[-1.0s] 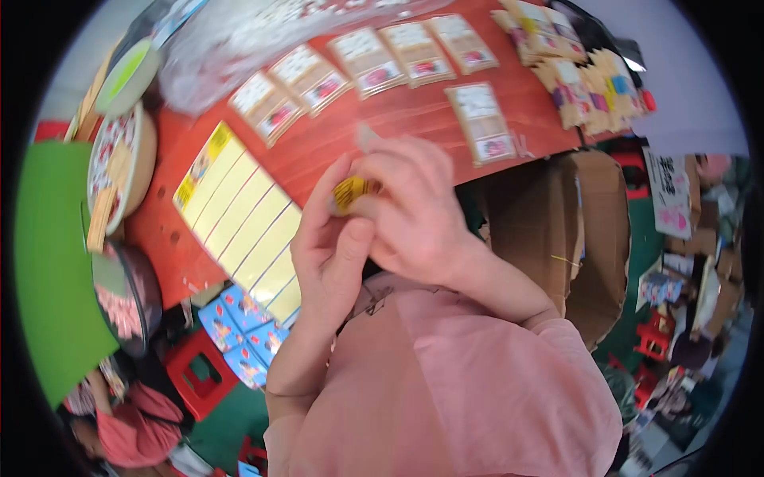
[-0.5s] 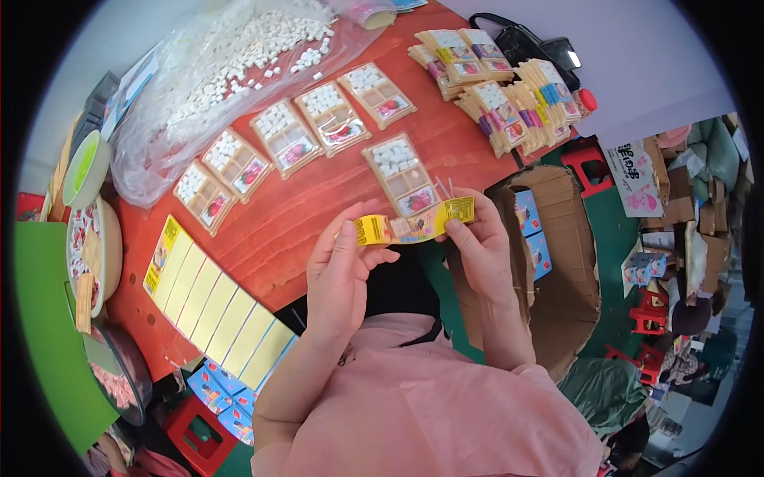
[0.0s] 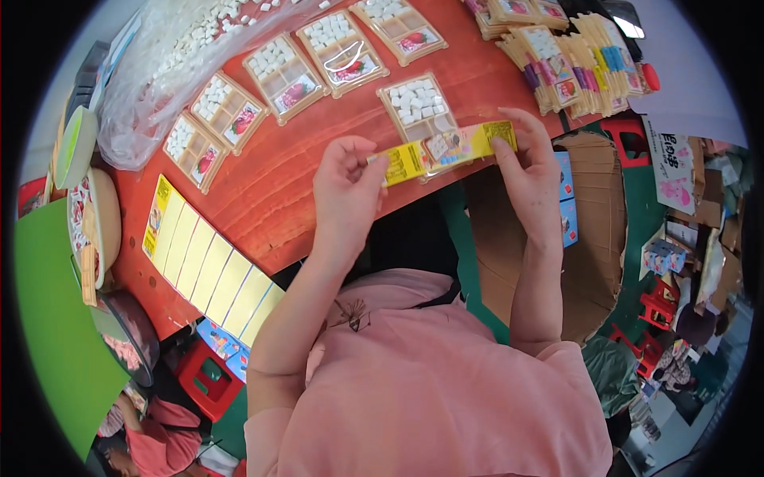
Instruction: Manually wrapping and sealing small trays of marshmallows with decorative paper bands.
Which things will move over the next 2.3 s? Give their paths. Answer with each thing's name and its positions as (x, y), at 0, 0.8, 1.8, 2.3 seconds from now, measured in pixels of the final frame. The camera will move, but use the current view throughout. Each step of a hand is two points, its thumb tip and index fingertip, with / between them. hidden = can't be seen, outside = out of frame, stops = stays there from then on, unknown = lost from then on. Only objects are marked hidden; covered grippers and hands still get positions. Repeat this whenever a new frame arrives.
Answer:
yellow printed paper band: (444, 149) (431, 132) stops
left hand: (383, 157)/(372, 142) (390, 146)/(380, 139) (418, 172)/(413, 170) (420, 163)/(422, 169)
right hand: (496, 141)/(501, 110) (479, 123)/(468, 116) (448, 143)/(460, 128) (450, 135)/(456, 120)

